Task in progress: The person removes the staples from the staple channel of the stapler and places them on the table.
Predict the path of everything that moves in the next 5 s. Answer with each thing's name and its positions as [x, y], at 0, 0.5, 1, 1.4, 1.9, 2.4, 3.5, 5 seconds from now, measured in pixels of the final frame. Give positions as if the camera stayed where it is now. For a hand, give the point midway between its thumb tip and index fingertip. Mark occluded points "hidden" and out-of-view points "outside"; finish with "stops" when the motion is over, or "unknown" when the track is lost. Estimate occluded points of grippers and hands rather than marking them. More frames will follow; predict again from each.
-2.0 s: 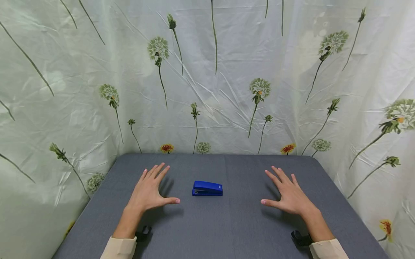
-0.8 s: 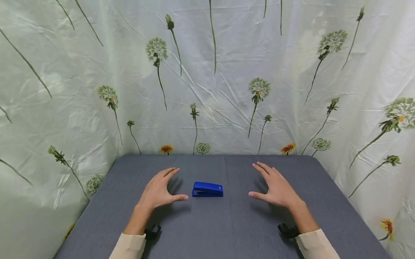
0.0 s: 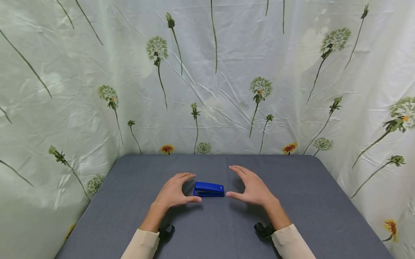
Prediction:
blue stapler: [209, 190] [209, 190] [207, 189] [206, 188] [204, 187] [206, 186] [213, 191] [217, 192]
right hand: [226, 181] [210, 188] [205, 190] [198, 190] [195, 188] [197, 185] [217, 178] [238, 186]

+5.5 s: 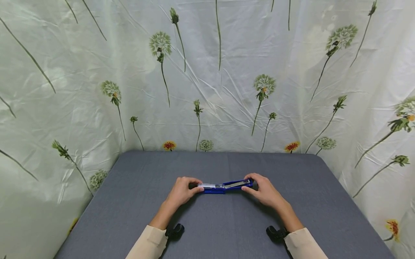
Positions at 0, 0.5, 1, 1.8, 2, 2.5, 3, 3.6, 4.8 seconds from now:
right hand: [241, 186] [229, 184] [217, 187] [217, 190] [216, 190] [213, 190] [212, 189] [209, 186] [216, 186]

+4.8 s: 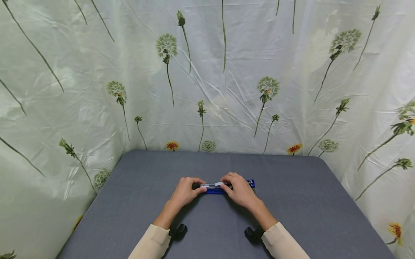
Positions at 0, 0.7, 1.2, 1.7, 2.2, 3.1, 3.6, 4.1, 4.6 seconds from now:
silver strip of staples: [219, 183] [232, 181] [238, 180] [248, 180] [260, 180] [268, 190] stops
right hand: [219, 186] [232, 184] [238, 183] [248, 182] [261, 182] [269, 192] stops

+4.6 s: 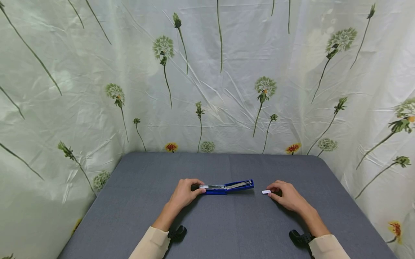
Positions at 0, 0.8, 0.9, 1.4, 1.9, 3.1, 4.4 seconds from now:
blue stapler: [220, 191] [220, 191] [220, 191] [220, 191] [220, 191] [212, 192] [208, 190]
right hand: [267, 194] [264, 191] [263, 189] [248, 182] [232, 181] [208, 190] [205, 191]

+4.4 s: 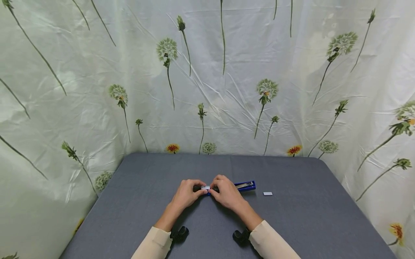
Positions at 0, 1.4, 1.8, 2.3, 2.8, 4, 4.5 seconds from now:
blue stapler: [209, 191] [211, 189] [211, 192] [219, 192] stops
silver strip of staples: [206, 188] [206, 187] [207, 186] [216, 184] [228, 180] [255, 178] [269, 180]
right hand: [207, 191] [204, 188] [206, 188] [215, 186] [228, 183] [256, 180] [271, 182]

